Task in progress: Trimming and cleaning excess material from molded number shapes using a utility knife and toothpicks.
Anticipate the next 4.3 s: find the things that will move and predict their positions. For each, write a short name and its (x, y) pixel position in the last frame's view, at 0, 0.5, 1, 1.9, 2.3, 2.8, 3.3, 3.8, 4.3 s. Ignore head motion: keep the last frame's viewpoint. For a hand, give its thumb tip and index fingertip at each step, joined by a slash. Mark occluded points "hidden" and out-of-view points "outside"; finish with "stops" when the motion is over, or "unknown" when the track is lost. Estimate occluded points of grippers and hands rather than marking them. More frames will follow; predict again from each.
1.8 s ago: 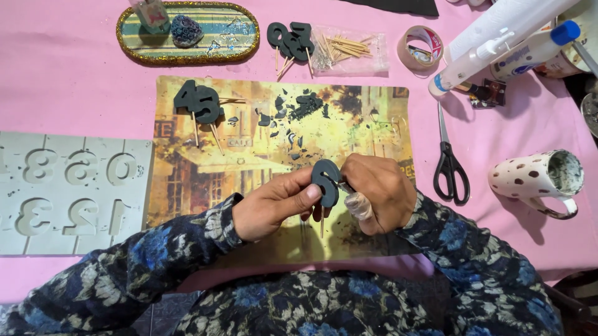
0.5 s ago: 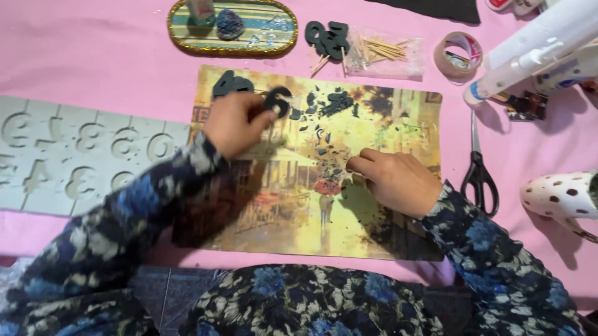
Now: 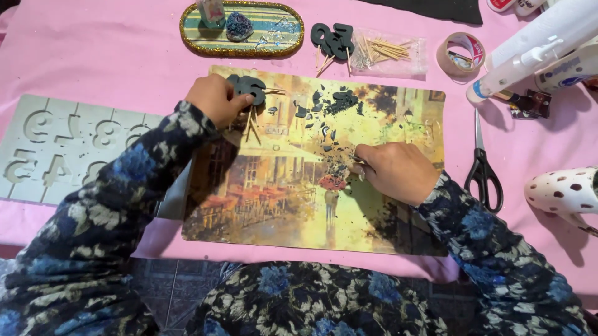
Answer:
dark molded number 6 on a toothpick: (250, 90) hidden hidden (232, 92) stops
dark molded number 7 on a toothpick: (344, 36) (344, 36) (342, 73) (339, 148) (335, 150) (333, 155) (330, 157) (329, 159) (322, 155)
red utility knife: (359, 161) (358, 159) (358, 156) (386, 189) (378, 186) (378, 194) (379, 198) (369, 195) (358, 196)
left hand: (250, 99)/(230, 112) (344, 94)/(327, 85) (350, 48)/(339, 25) (345, 160)/(347, 133) (338, 156)/(334, 149) (327, 159)/(322, 153) (326, 158)/(322, 151) (317, 136)/(319, 143) (299, 125)/(305, 144)
right hand: (368, 166)/(360, 161) (361, 170)/(371, 160) (361, 160)/(371, 158) (349, 155)/(348, 151) (349, 156)/(346, 152) (345, 154)/(343, 149) (342, 156)/(337, 146) (339, 156)/(334, 153) (334, 155)/(327, 151)

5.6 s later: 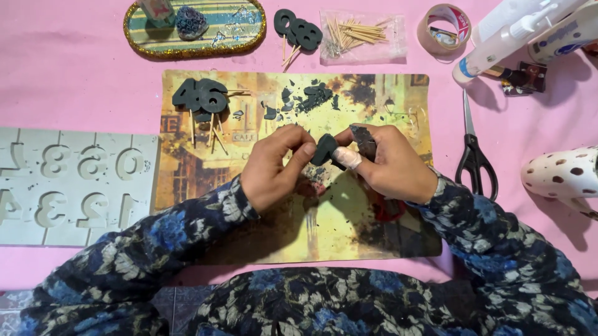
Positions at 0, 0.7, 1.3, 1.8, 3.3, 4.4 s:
dark molded number 7 on a toothpick: (323, 150) (318, 160) (315, 166) (319, 160) (328, 161) (313, 122)
red utility knife: (377, 182) (372, 190) (368, 196) (372, 192) (381, 166) (391, 205)
left hand: (311, 142)/(314, 152) (313, 139)/(311, 158) (310, 142)/(312, 158) (315, 144)/(319, 158) (329, 162)/(329, 143) (307, 140)/(305, 121)
right hand: (334, 153)/(327, 148) (329, 162)/(319, 158) (327, 170)/(318, 170) (329, 161)/(320, 160) (346, 155)/(337, 145) (370, 115)/(336, 148)

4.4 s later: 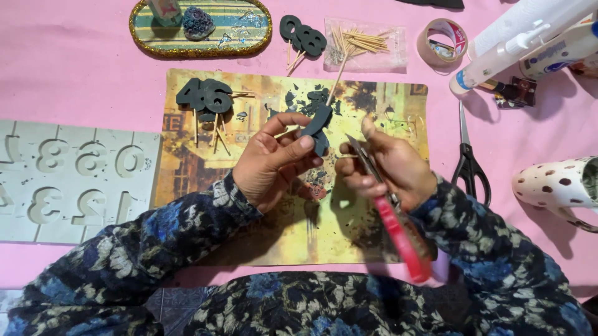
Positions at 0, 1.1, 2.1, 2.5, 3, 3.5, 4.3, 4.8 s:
dark molded number 7 on a toothpick: (318, 124) (324, 127) (331, 133) (332, 136) (334, 139) (334, 140) (325, 128) (325, 129)
red utility knife: (388, 207) (359, 137) (351, 141) (350, 145) (350, 149) (355, 155) (375, 152) (370, 167)
left hand: (311, 141)/(309, 123) (322, 149)/(318, 128) (330, 157)/(329, 136) (330, 161)/(329, 139) (331, 163)/(331, 142) (332, 164)/(331, 142) (324, 150)/(319, 128) (326, 151)/(321, 130)
right hand: (369, 120)/(336, 150) (359, 144)/(351, 132) (352, 149)/(341, 138) (353, 150)/(342, 143) (352, 153)/(340, 143) (355, 159)/(350, 153) (348, 161)/(360, 144) (339, 150)/(342, 149)

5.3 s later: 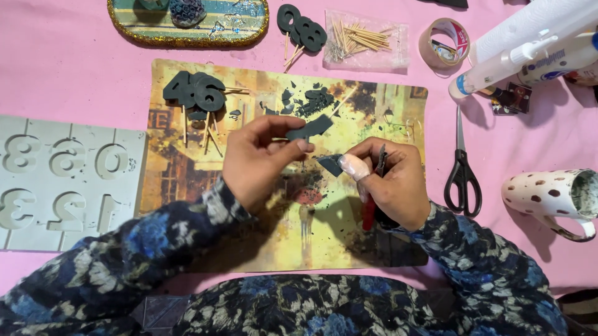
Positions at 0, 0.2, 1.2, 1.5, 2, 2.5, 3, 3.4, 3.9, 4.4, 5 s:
dark molded number 7 on a toothpick: (310, 129) (285, 111) (271, 128) stops
red utility knife: (374, 189) (374, 188) (360, 180) (355, 184) (364, 176) (370, 172) (349, 176) (348, 172) stops
small dark fragment of molded number: (331, 164) (332, 163) (324, 157) (324, 157) (319, 153) (324, 158) (330, 175) (332, 179) (330, 178) (330, 177) (325, 169)
left hand: (307, 143)/(302, 122) (284, 127)/(285, 108) (328, 168)/(323, 159) (330, 166)/(326, 162) (324, 158)/(321, 157) (325, 156)/(325, 157) (326, 169)/(332, 175) (328, 171)/(332, 178) (326, 171)/(331, 178) (327, 172)/(331, 179) (321, 163)/(326, 168)
right hand: (344, 162)/(343, 162) (345, 161)/(343, 160) (337, 149)/(332, 150) (339, 151)/(332, 158) (340, 140)/(333, 145) (336, 153)/(332, 138) (326, 205)/(337, 183) (322, 196)/(345, 175) (321, 192)/(344, 179) (320, 193)/(343, 185) (325, 185)/(339, 178)

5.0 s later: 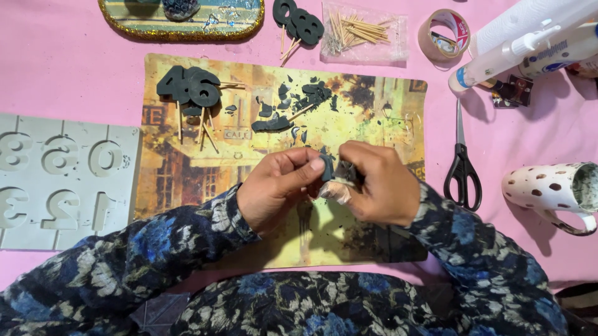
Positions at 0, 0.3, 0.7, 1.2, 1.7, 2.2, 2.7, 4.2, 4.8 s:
red utility knife: (348, 172) (348, 147) (352, 152) (355, 172) (355, 173) (352, 176) (383, 151) (382, 180) (383, 182)
small dark fragment of molded number: (327, 168) (323, 163) (324, 165) (335, 181) (336, 181) (333, 182) (312, 152) (329, 157) (333, 150)
left hand: (323, 162)/(328, 167) (322, 163)/(320, 159) (326, 169)/(322, 151) (333, 180)/(336, 167) (335, 181)/(338, 168) (330, 182)/(334, 168) (319, 156)/(318, 138) (292, 151)/(290, 135) (274, 128)/(271, 119)
right hand: (328, 184)/(342, 176) (346, 155)/(351, 146) (351, 162)/(341, 154) (340, 191)/(357, 179) (341, 191)/(354, 183) (337, 188)/(325, 176) (340, 156)/(352, 147) (340, 161)/(336, 157) (346, 156)/(339, 148)

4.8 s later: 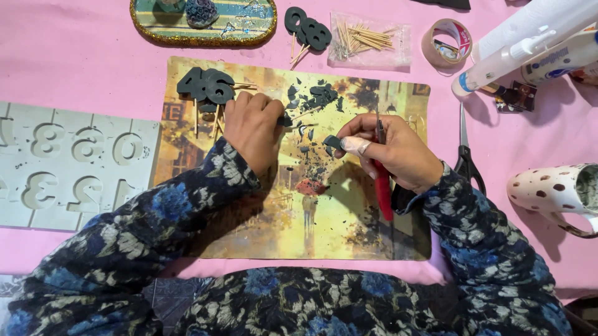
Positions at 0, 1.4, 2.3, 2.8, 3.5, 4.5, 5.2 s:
dark molded number 7 on a toothpick: (283, 120) (310, 143) (310, 142) (324, 156) (335, 173) (333, 172) (332, 168)
red utility knife: (382, 173) (363, 156) (365, 155) (371, 164) (355, 162) (351, 170) (344, 169)
small dark fragment of molded number: (334, 142) (321, 166) (329, 169) (330, 181) hidden hidden hidden
left hand: (279, 127)/(276, 118) (317, 143)/(317, 131) (308, 158)/(308, 126) (321, 159)/(320, 134) (330, 179)/(335, 155) stops
right hand: (346, 148)/(340, 141) (333, 161)/(329, 157) (340, 162)/(336, 160) (361, 129)/(352, 150) (357, 145)/(358, 174) (356, 151)/(360, 185) (354, 165)/(357, 185)

